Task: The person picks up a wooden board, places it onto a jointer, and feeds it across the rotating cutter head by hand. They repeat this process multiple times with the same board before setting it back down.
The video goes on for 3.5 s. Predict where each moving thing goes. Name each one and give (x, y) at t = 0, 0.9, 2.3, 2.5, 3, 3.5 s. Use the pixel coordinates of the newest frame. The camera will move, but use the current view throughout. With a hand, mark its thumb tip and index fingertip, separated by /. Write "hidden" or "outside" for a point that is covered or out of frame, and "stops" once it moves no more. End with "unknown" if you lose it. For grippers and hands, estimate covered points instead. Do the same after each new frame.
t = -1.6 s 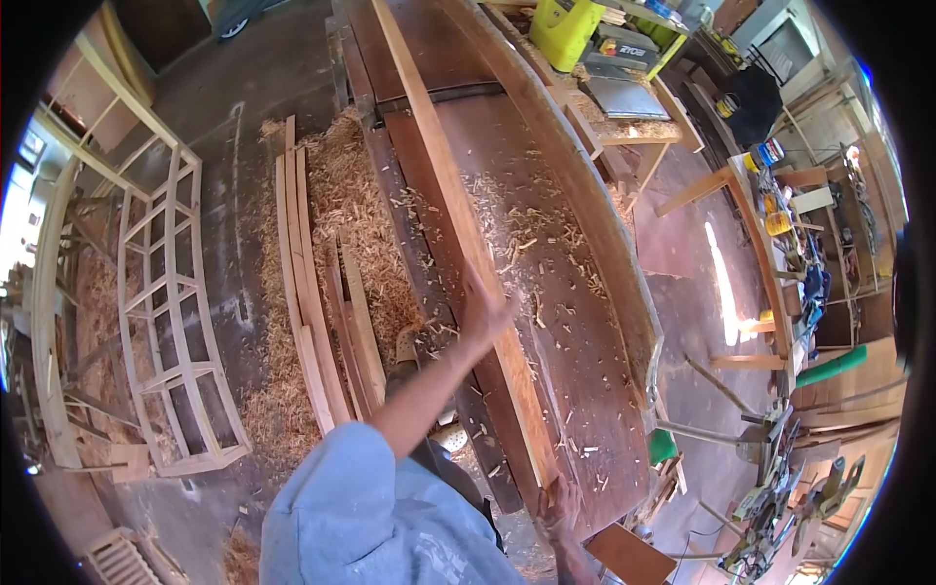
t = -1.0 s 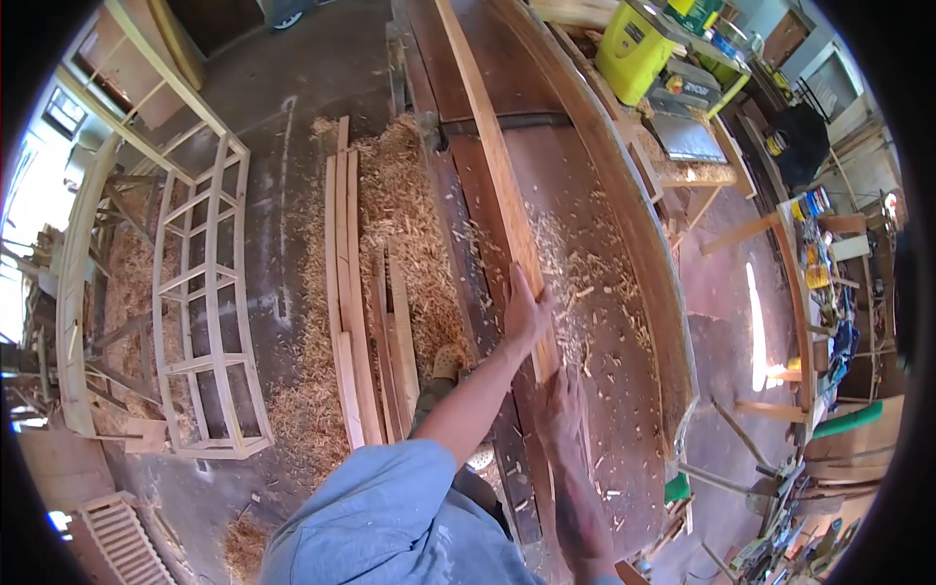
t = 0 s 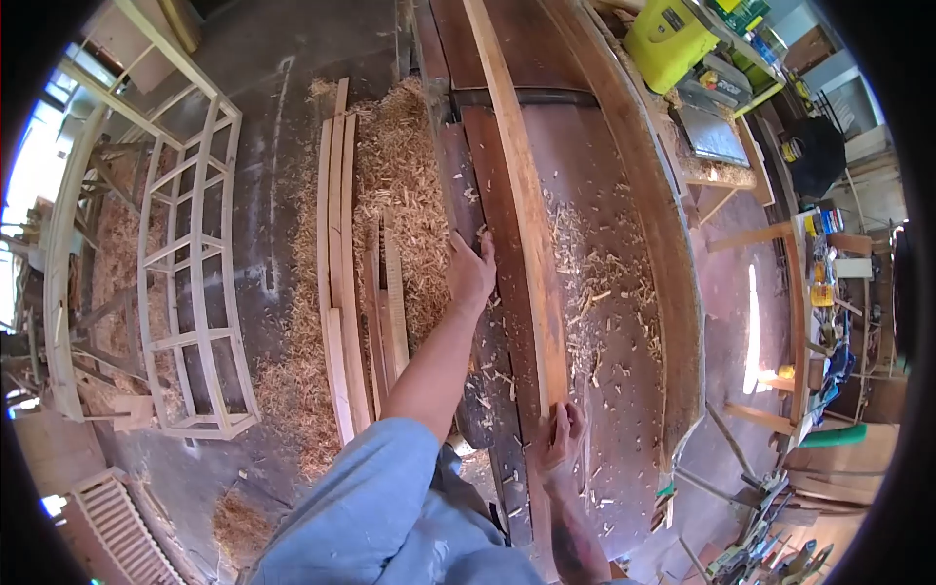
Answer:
long light wooden board: (526, 190) (510, 105) (479, 27) (474, 32) (474, 31) (443, 6)
right hand: (541, 424)/(563, 406) (540, 259)/(549, 245) (481, 110)/(497, 81) (478, 95)/(493, 66) (480, 65)/(493, 45) (458, 52)/(467, 41)

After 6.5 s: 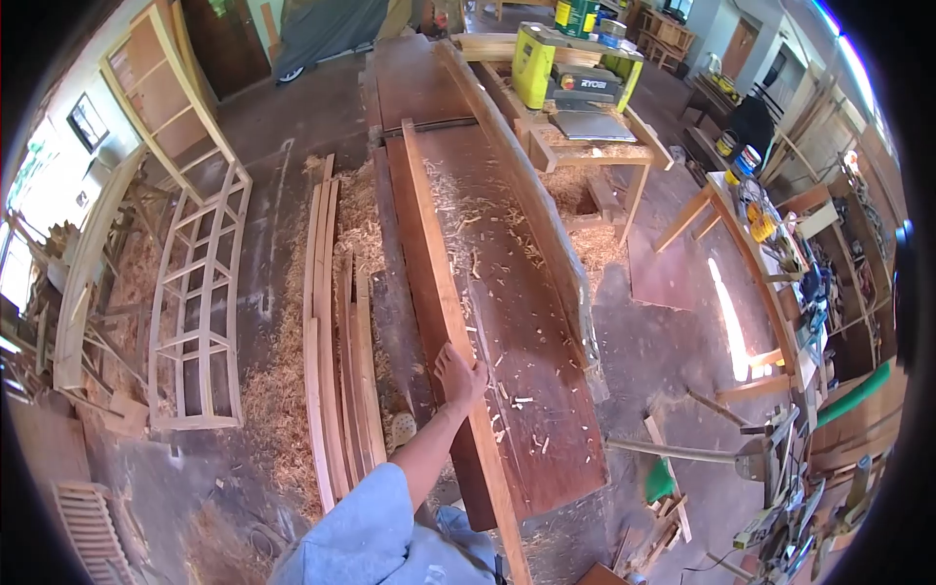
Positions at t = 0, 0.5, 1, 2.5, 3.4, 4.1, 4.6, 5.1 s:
long light wooden board: hidden hidden hidden (433, 223) (424, 200) (420, 184) (432, 194) (448, 217)

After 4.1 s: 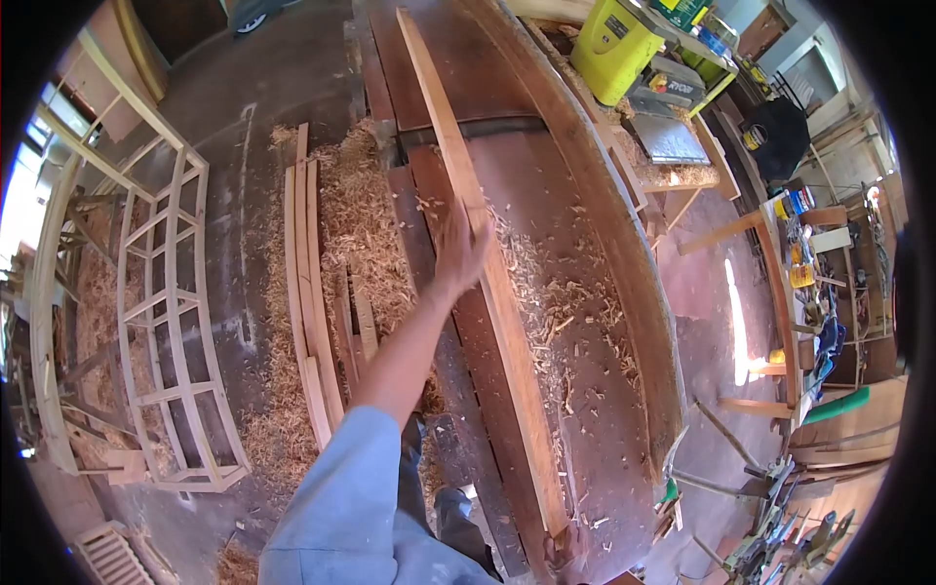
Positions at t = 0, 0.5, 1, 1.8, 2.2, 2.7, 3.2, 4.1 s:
long light wooden board: (490, 263) (489, 251) (490, 252) (488, 251) (489, 250) (490, 249) (491, 245) (498, 238)
left hand: (490, 229)/(458, 203) (498, 333)/(479, 301) stops
right hand: (551, 536)/(567, 521) (548, 525)/(564, 509) (545, 513)/(559, 502) (543, 485)/(558, 473) (540, 466)/(554, 454) (533, 434)/(546, 427) (525, 393)/(539, 387) (506, 318)/(518, 314)

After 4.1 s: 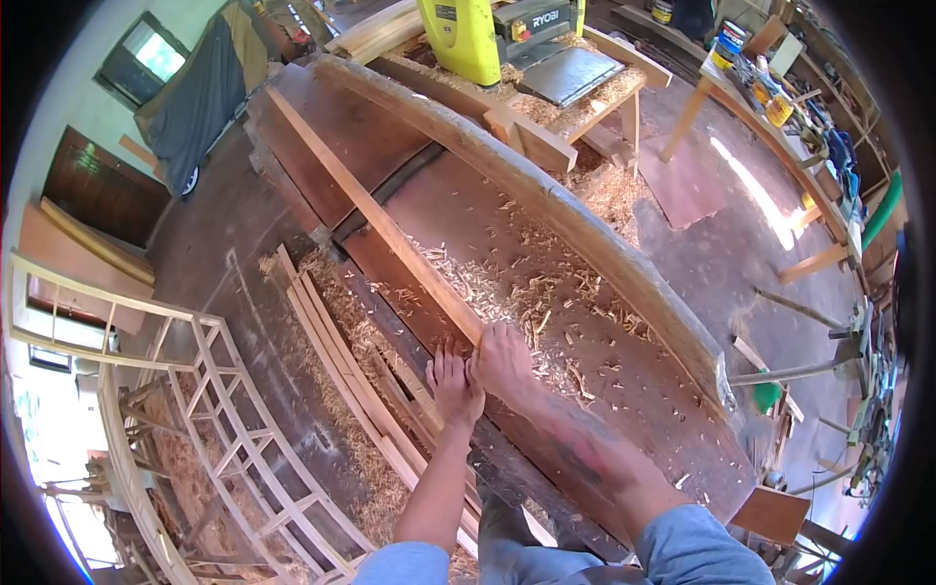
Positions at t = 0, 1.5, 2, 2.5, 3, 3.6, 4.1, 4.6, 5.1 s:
long light wooden board: (434, 285) (450, 303) (454, 291) (431, 265) (421, 267) (408, 253) (391, 237) (368, 214) (332, 184)
right hand: (479, 348)/(489, 339) (568, 449)/(579, 439) (527, 395)/(537, 389) (499, 354)/(506, 347) (528, 397)/(541, 359) (534, 436)/(536, 398) (496, 405)/(497, 361) (451, 363)/(454, 312) (418, 325)/(423, 267)

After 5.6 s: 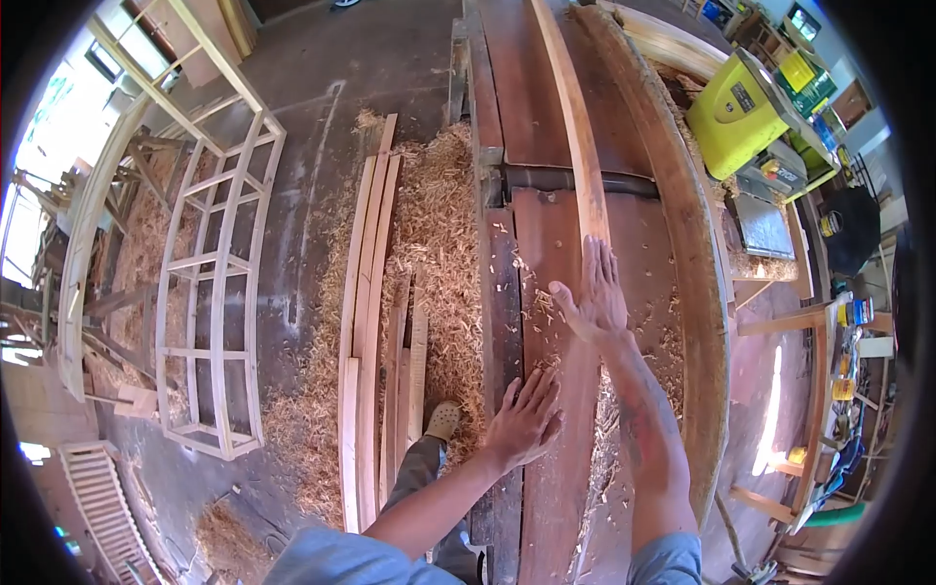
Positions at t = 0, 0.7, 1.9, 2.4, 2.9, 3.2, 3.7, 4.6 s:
long light wooden board: (581, 138) (567, 131) (544, 110) (541, 86) (482, 70) (453, 104) (410, 463) hidden
left hand: (558, 416)/(555, 383) (561, 422)/(560, 391) (558, 424)/(559, 397) (561, 425)/(560, 399) (558, 427)/(559, 397) (486, 418)/(481, 401) (370, 547)/(442, 547) unknown

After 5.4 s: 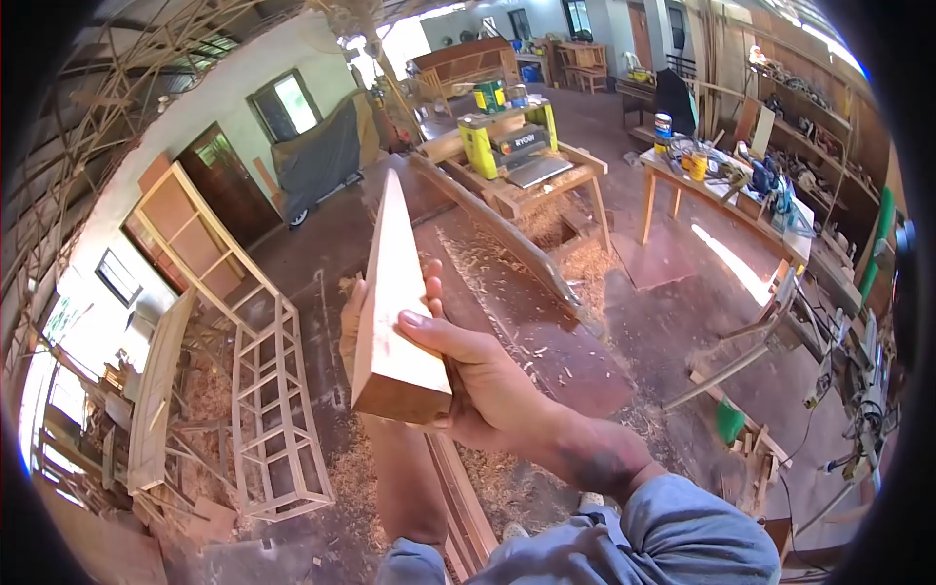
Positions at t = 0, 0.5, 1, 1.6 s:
long light wooden board: (395, 278) (515, 234) (474, 290) (462, 341)
left hand: (353, 289)/(409, 261) (490, 289)/(497, 231) (486, 365)/(523, 349) (493, 363)/(455, 358)
right hand: (417, 316)/(393, 317) (551, 239)/(519, 275) (518, 387)/(499, 394) (558, 519)/(570, 504)

